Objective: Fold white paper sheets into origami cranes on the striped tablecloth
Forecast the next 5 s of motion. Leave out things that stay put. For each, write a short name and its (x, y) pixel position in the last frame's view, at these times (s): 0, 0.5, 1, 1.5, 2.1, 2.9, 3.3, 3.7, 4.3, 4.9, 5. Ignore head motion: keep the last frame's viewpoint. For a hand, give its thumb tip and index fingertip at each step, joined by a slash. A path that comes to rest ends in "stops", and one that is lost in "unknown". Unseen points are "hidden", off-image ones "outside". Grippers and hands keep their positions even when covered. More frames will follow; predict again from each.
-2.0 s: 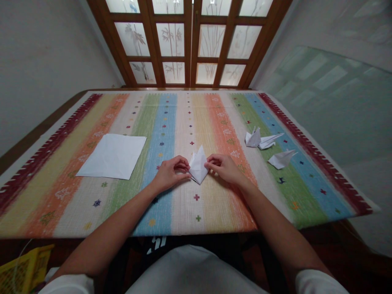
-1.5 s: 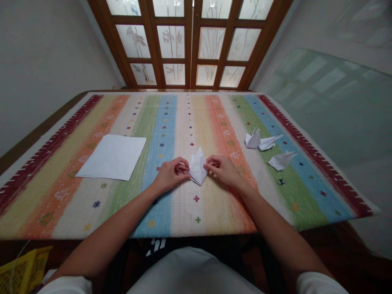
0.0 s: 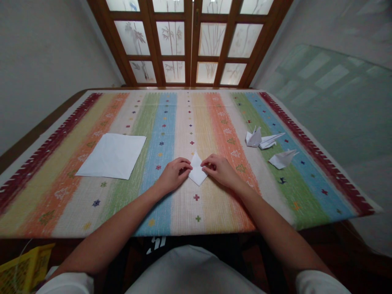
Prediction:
partly folded white paper crane: (197, 170) (198, 173) (197, 174) (197, 172) (196, 174) (196, 175) (196, 176) (193, 175) (189, 168) stops
left hand: (189, 170)/(193, 172) (190, 170)/(193, 165) (191, 174)/(194, 164) (194, 170)/(189, 169) (194, 170)/(196, 165) (192, 167)/(193, 165) (192, 168)/(194, 167) (190, 165)/(191, 166) (186, 161)/(185, 158) stops
right hand: (203, 168)/(201, 168) (202, 167)/(200, 162) (201, 171)/(198, 161) (200, 168)/(202, 161) (199, 167)/(198, 163) (200, 165)/(202, 152) (202, 160)/(203, 157) (203, 162)/(204, 161) (201, 163)/(204, 165) stops

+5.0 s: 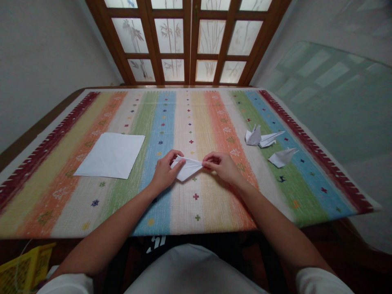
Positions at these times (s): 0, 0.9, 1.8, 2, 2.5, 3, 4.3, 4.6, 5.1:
partly folded white paper crane: (188, 168) (192, 166) (192, 168) (192, 168) (192, 168) (192, 165) (197, 161) stops
left hand: (184, 160)/(183, 159) (192, 176)/(189, 165) (188, 167)/(188, 163) (188, 166)/(188, 160) (186, 162)/(188, 161) (193, 179)/(190, 163) (188, 164)/(193, 166) (188, 164)/(189, 164) (186, 164)/(186, 157)
right hand: (199, 164)/(204, 164) (202, 165)/(203, 160) (204, 163)/(205, 159) (203, 162)/(203, 155) (203, 160)/(201, 160) (205, 157)/(204, 157) (200, 163)/(198, 160) (199, 163)/(199, 161) (199, 163)/(203, 155)

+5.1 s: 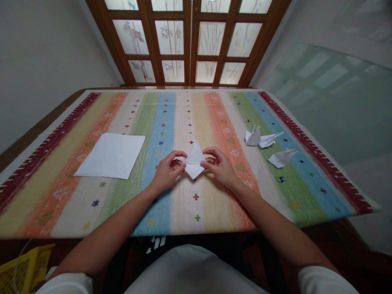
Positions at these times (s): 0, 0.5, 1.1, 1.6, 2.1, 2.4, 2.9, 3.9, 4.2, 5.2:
right hand: (200, 164)/(203, 155) (202, 163)/(201, 155) (201, 164)/(197, 169) (198, 169)/(199, 159) (200, 167)/(202, 160) (200, 165)/(201, 160) (199, 165)/(203, 164) (200, 169)/(200, 153) (200, 169)/(199, 154) (203, 167)/(192, 160)

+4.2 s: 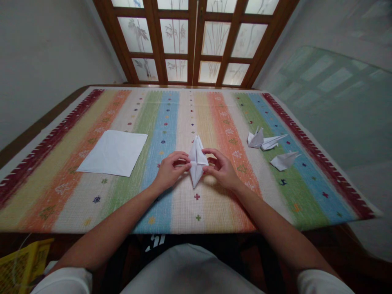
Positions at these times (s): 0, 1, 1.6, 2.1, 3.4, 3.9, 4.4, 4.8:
partly folded white paper crane: (197, 162) (194, 164) (193, 163) (196, 161) (194, 164) (194, 164) (196, 166) (196, 171)
left hand: (189, 164)/(189, 164) (190, 161)/(183, 159) (195, 170)/(195, 162) (192, 166)/(194, 164) (195, 173)/(192, 167) (192, 167)/(185, 158) (190, 166)/(193, 164) (193, 171)/(194, 163)
right hand: (202, 169)/(202, 154) (205, 167)/(195, 159) (198, 172)/(197, 155) (203, 169)/(201, 164) (202, 167)/(201, 163) (200, 169)/(201, 154) (202, 168)/(202, 156) (199, 169)/(194, 162)

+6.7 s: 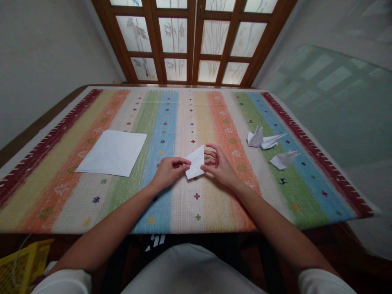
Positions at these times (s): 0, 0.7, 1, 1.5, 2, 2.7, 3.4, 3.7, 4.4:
partly folded white paper crane: (195, 163) (195, 165) (194, 171) stops
left hand: (190, 167)/(191, 166) (184, 169)/(188, 164) (182, 172)/(188, 174) (188, 172)/(190, 171) (189, 168)/(183, 163) (186, 171)/(187, 172) (184, 175)/(190, 171) (184, 174)/(190, 168) (188, 162)/(190, 158)
right hand: (200, 167)/(203, 146) (202, 171)/(197, 155) (206, 174)/(198, 178) (199, 171)/(199, 161) (200, 169)/(202, 159) (207, 168)/(206, 177) (204, 173)/(198, 175) (202, 170)/(197, 168) (202, 166)/(202, 165)

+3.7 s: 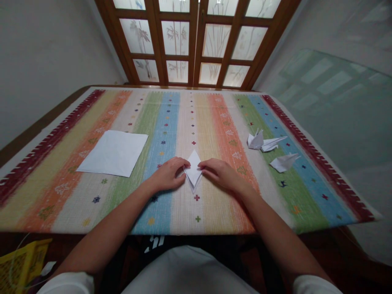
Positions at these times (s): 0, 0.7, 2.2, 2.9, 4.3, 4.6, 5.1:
partly folded white paper crane: (194, 170) (194, 170) (196, 168) (196, 168) (198, 170) (199, 165) (197, 162)
left hand: (184, 175)/(191, 169) (189, 163)/(190, 160) (189, 164)/(190, 166) (190, 168)/(191, 169) (189, 169)/(190, 168) (190, 166)/(188, 161) (191, 165)/(191, 161)
right hand: (202, 171)/(197, 170) (202, 168)/(202, 167) (203, 161)/(200, 164) (201, 166)/(198, 165) (205, 169)/(204, 170) (206, 165)/(207, 165) (205, 165)/(203, 164)

